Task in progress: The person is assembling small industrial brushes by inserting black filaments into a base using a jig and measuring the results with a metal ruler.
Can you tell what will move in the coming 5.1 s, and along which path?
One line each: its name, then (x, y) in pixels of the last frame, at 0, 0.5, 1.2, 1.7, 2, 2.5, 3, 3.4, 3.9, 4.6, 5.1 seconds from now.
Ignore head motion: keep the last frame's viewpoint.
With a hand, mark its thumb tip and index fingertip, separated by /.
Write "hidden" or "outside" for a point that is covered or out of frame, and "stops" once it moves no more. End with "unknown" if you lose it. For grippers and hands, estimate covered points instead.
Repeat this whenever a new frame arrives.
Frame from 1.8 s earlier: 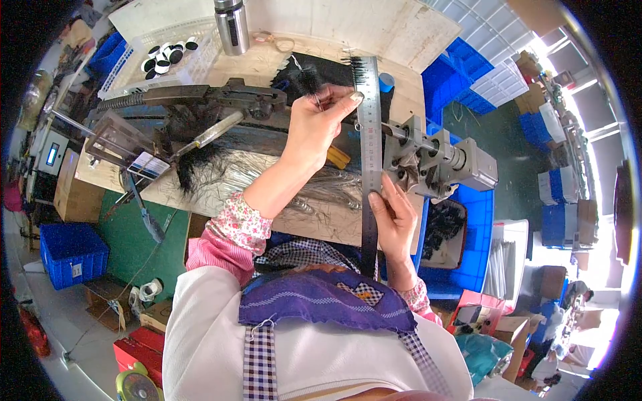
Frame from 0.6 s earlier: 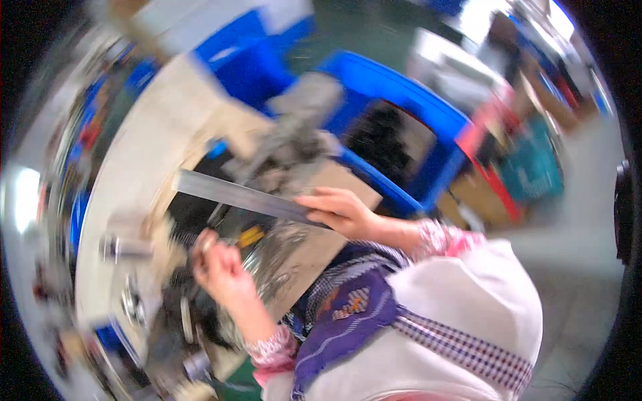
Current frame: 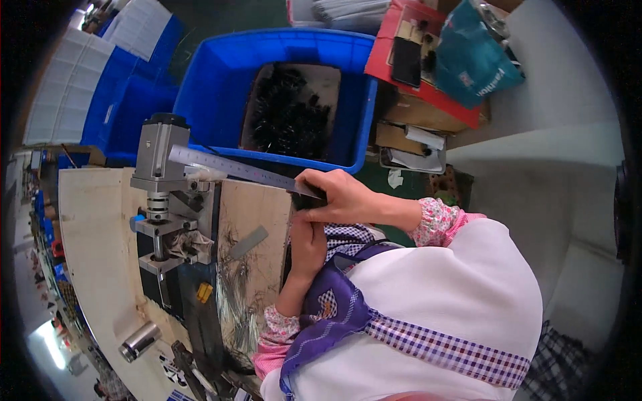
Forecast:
steel ruler: (256, 175) (257, 68) (264, 101) (253, 56) (346, 39) hidden hidden hidden (218, 145) (151, 254) (131, 202)
black wire-stem brush: hidden hidden hidden hidden hidden hidden hidden hidden hidden (154, 306) (111, 259)
black wire-stem brush: hidden hidden hidden (429, 60) (429, 60) (429, 60) (427, 66) (432, 57) (178, 206) (137, 313) (99, 259)
left hand: (322, 213)/(319, 205) (305, 180)/(292, 163) (322, 190)/(315, 177) (315, 187)/(312, 178) (315, 187)/(311, 179) (315, 185)/(313, 178) (313, 186)/(310, 179) (314, 186)/(311, 181) (260, 195)/(252, 183) (176, 302)/(173, 289) (140, 265)/(132, 253)
right hand: (298, 220)/(295, 190) (270, 86)/(282, 80) (286, 109)/(285, 109) (268, 73)/(272, 70) (350, 65)/(347, 61) (434, 73)/(437, 70) (422, 79)/(433, 81) (424, 67)/(427, 72) (242, 194)/(247, 189) (172, 285)/(175, 279) (143, 239)/(144, 235)

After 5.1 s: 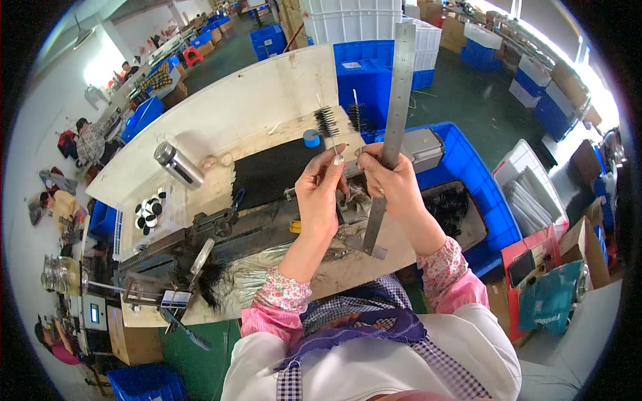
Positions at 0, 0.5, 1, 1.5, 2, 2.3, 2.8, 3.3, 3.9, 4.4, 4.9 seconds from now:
steel ruler: (393, 140) (389, 143) (389, 145) (383, 151) (386, 168) (439, 189) hidden hidden (457, 195) (414, 163) (383, 156)
black wire-stem brush: (327, 125) (328, 127) (328, 131) (320, 134) (339, 169) (390, 194) (410, 222) (395, 231) (377, 190) (330, 161) (361, 172)
black wire-stem brush: (357, 119) (352, 125) (353, 127) (348, 133) (363, 171) (408, 196) (435, 229) (410, 243) (395, 200) (338, 170) (377, 177)
black wire-stem brush: hidden hidden hidden hidden hidden (534, 278) (534, 278) (530, 286) (446, 169) (385, 132) (384, 170)
left hand: (339, 160)/(339, 148) (341, 160)/(343, 150) (341, 162)/(342, 152) (334, 166)/(337, 155) (350, 196)/(354, 187) (398, 219)/(401, 218) (411, 247)/(418, 245) (402, 255)/(410, 251) (395, 219)/(403, 213) (356, 177)/(364, 170) (372, 189)/(383, 182)
right hand: (364, 158)/(362, 157) (360, 161)/(358, 160) (359, 161)/(358, 163) (355, 166)/(352, 167) (362, 206)/(364, 199) (417, 227)/(416, 223) (522, 284)/(522, 290) (525, 281)/(527, 287) (438, 197)/(432, 196) (390, 164)/(386, 166) (378, 207)/(380, 191)

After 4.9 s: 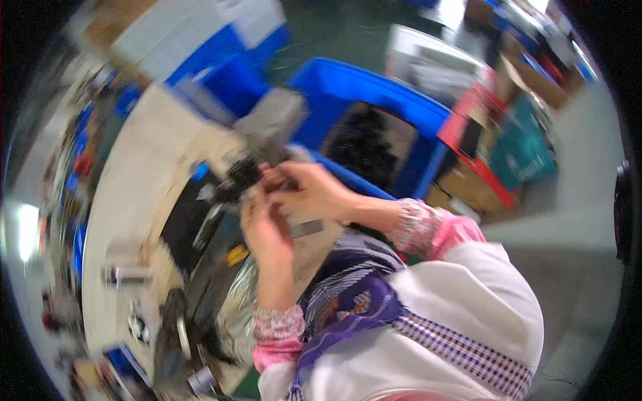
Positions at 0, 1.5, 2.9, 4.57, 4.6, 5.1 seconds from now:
steel ruler: (246, 150) (457, 219) (341, 164) (206, 211) stops
black wire-stem brush: hidden hidden (333, 209) (105, 248) stops
left hand: (255, 188)/(265, 171) (355, 228)/(362, 219) (333, 230)/(338, 221) (144, 225)/(142, 220) (144, 225)/(142, 221) (151, 227)/(147, 219)
right hand: (274, 197)/(267, 182) (457, 226)/(458, 223) (325, 194)/(328, 194) (237, 226)/(213, 203) (238, 226)/(214, 202) (241, 227)/(219, 206)

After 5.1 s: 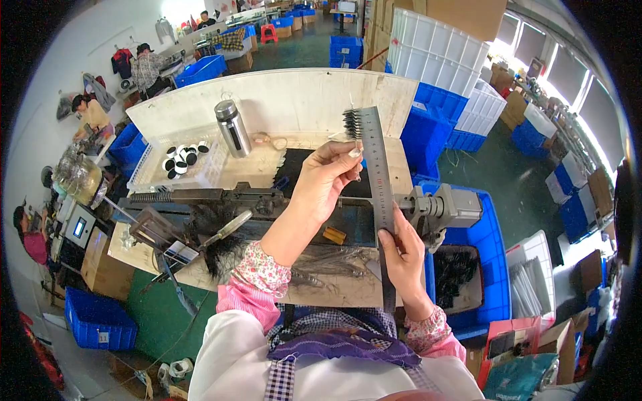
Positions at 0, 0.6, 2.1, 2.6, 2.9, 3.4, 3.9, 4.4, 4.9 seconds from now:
steel ruler: (381, 200) (383, 209) (377, 213) (375, 215) (375, 217) stops
black wire-stem brush: (353, 127) (358, 131) (360, 134) (359, 136) (358, 137) (358, 140) (357, 141) (355, 149) (350, 148)
left hand: (354, 154)/(354, 146) (362, 159)/(362, 152) (363, 156)/(362, 150) (361, 160)/(360, 153) (359, 161)/(359, 154) (356, 166)/(360, 157) (354, 167)/(359, 159) (354, 178)/(359, 168) (351, 177)/(355, 168)
right hand: (383, 233)/(393, 207) (383, 238)/(393, 211) (373, 239)/(386, 209) (371, 242)/(384, 213) (372, 242)/(384, 213) (372, 244)/(385, 215) (371, 245)/(383, 215) (372, 248)/(383, 220) (371, 247)/(380, 220)

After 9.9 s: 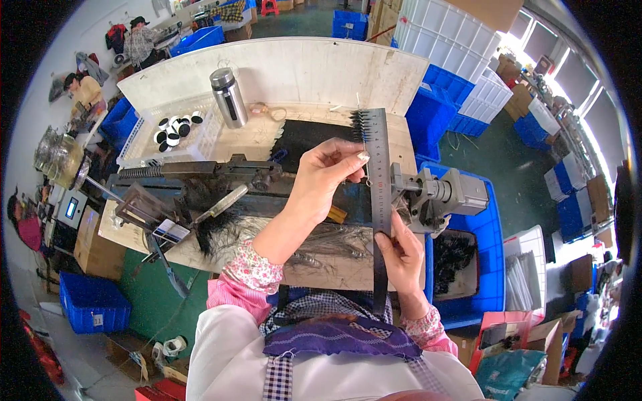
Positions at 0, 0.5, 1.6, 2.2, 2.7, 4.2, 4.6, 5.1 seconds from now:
steel ruler: (381, 206) (381, 207) (377, 207) (376, 208) (373, 207) (371, 216) stops
black wire-stem brush: (361, 127) (361, 125) (358, 126) (357, 127) (355, 128) (358, 139) (359, 141) (354, 144)
right hand: (379, 238)/(390, 211) (379, 238)/(391, 208) (374, 237)/(386, 208) (373, 239)/(385, 209) (371, 239)/(382, 209) (369, 246)/(379, 215) stops

